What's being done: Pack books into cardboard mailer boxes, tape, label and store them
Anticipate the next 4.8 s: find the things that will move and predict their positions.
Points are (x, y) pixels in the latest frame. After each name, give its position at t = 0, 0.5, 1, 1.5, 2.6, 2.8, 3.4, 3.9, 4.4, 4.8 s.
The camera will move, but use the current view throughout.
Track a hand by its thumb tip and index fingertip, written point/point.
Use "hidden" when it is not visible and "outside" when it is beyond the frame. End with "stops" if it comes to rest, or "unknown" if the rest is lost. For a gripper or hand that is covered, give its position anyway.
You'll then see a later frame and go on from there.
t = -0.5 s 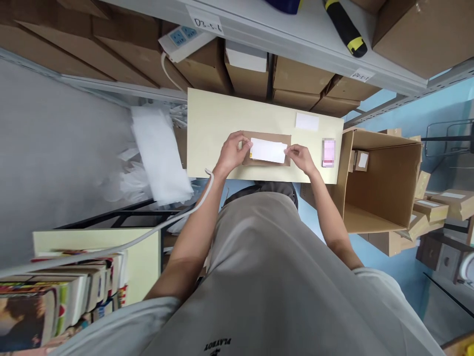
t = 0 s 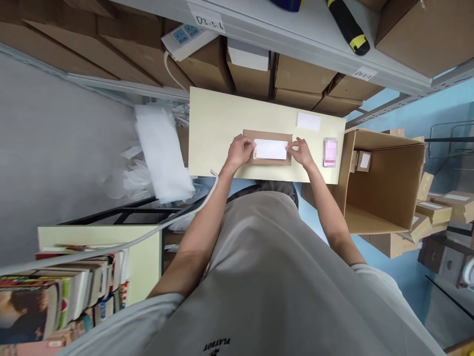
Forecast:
left hand: (253, 144)/(253, 147) (252, 146)/(252, 149) (251, 147)/(250, 149) (251, 148)/(250, 149) (258, 150)/(251, 148) (255, 144)/(247, 145) (270, 156)/(272, 144) (270, 161)/(268, 145) (267, 168)/(267, 147) (265, 174)/(267, 150)
right hand: (281, 147)/(288, 151) (281, 148)/(285, 151) (282, 148)/(284, 151) (281, 148)/(283, 151) (276, 148)/(281, 149) (281, 143)/(282, 149) (271, 151)/(273, 140) (270, 156)/(275, 143) (267, 163)/(271, 149) (265, 161)/(270, 147)

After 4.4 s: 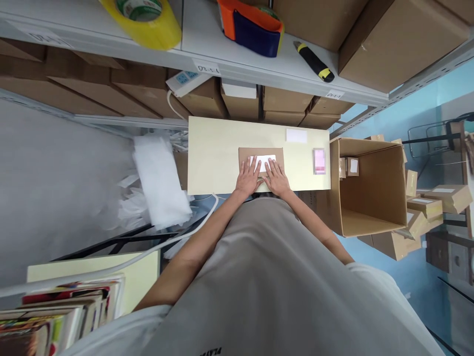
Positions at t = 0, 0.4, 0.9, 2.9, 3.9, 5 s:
small cardboard mailer box: (261, 162) (261, 162) (261, 162) (261, 162) (268, 164) (272, 164)
left hand: (262, 180)/(261, 161) (261, 186)/(261, 163) (261, 188)/(261, 164) (248, 182)/(232, 165) (256, 182)/(247, 165) (250, 173)/(247, 163)
right hand: (263, 175)/(265, 162) (260, 173)/(264, 160) (262, 179)/(265, 165) (277, 177)/(284, 170) (283, 178)/(286, 168) (294, 173)/(295, 163)

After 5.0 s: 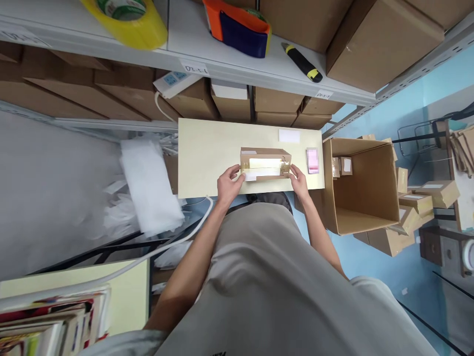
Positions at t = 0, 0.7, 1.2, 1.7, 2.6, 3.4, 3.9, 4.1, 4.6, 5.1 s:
small cardboard mailer box: (265, 164) (261, 173) (300, 179) (358, 193) (335, 198) (335, 180) hidden hidden hidden hidden
left hand: (243, 174)/(240, 165) (244, 175)/(239, 170) (281, 179)/(277, 168) (353, 205)/(362, 194) (331, 199)/(330, 192) (329, 191)/(336, 189) (288, 198)/(289, 184) (245, 216)/(239, 199) (131, 279)/(111, 272) outside
right hand: (287, 174)/(289, 163) (282, 173)/(283, 170) (325, 193)/(312, 194) (361, 217)/(352, 214) (336, 214)/(332, 212) (336, 196)/(334, 197) (321, 178)/(317, 177) (274, 189)/(271, 188) (125, 258)/(141, 249) outside/(4, 347)

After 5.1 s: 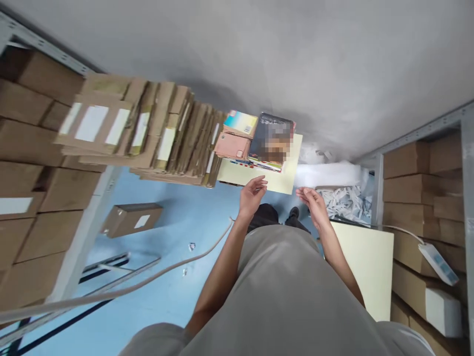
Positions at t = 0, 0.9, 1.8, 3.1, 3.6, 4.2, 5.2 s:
small blue and yellow children's book: (241, 124) (235, 121) (273, 167) (398, 353) outside outside (404, 352)
right hand: (303, 188)/(298, 190) (243, 134)/(243, 122) (273, 170)/(275, 174) outside outside outside/(390, 345) outside/(389, 342)

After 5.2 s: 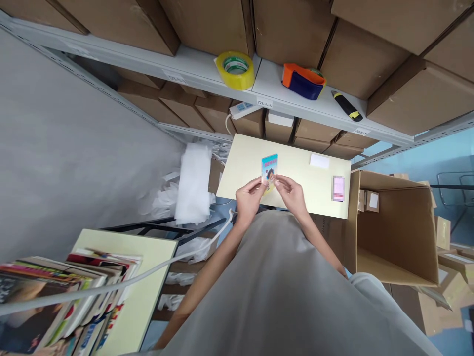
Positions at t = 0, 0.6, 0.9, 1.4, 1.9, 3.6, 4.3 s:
small blue and yellow children's book: (270, 171) (278, 178) (275, 178) (276, 173) (280, 176) (273, 180) (296, 180)
left hand: (270, 182)/(267, 178) (259, 180)/(263, 180) (265, 182)/(267, 183) (275, 186)/(274, 181) (272, 180)/(270, 181) (264, 174)/(262, 177) (287, 185)/(291, 174)
right hand: (275, 180)/(274, 176) (282, 180)/(279, 180) (280, 179)/(277, 180) (275, 179)/(274, 177) (279, 177)/(279, 176) (283, 180)/(281, 184) (284, 174)/(279, 174)

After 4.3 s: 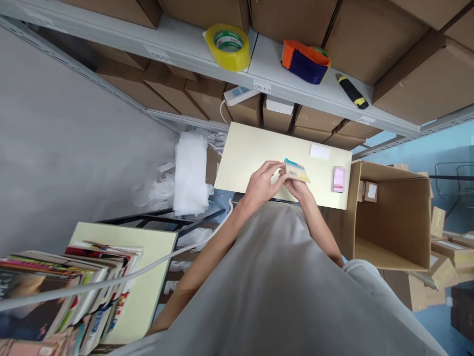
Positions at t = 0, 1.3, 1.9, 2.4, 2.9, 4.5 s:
small blue and yellow children's book: (296, 172) (278, 166) (279, 163) (278, 163) (268, 166) (238, 144)
left hand: (287, 177)/(291, 166) (275, 162)/(273, 169) (275, 162)/(268, 161) (274, 163)/(271, 162) (271, 165)/(262, 162) (172, 199)/(168, 197)
right hand: (283, 165)/(278, 165) (283, 173)/(286, 178) (280, 178)/(281, 169) (288, 174)/(285, 175) (272, 178)/(271, 175) (160, 191)/(168, 197)

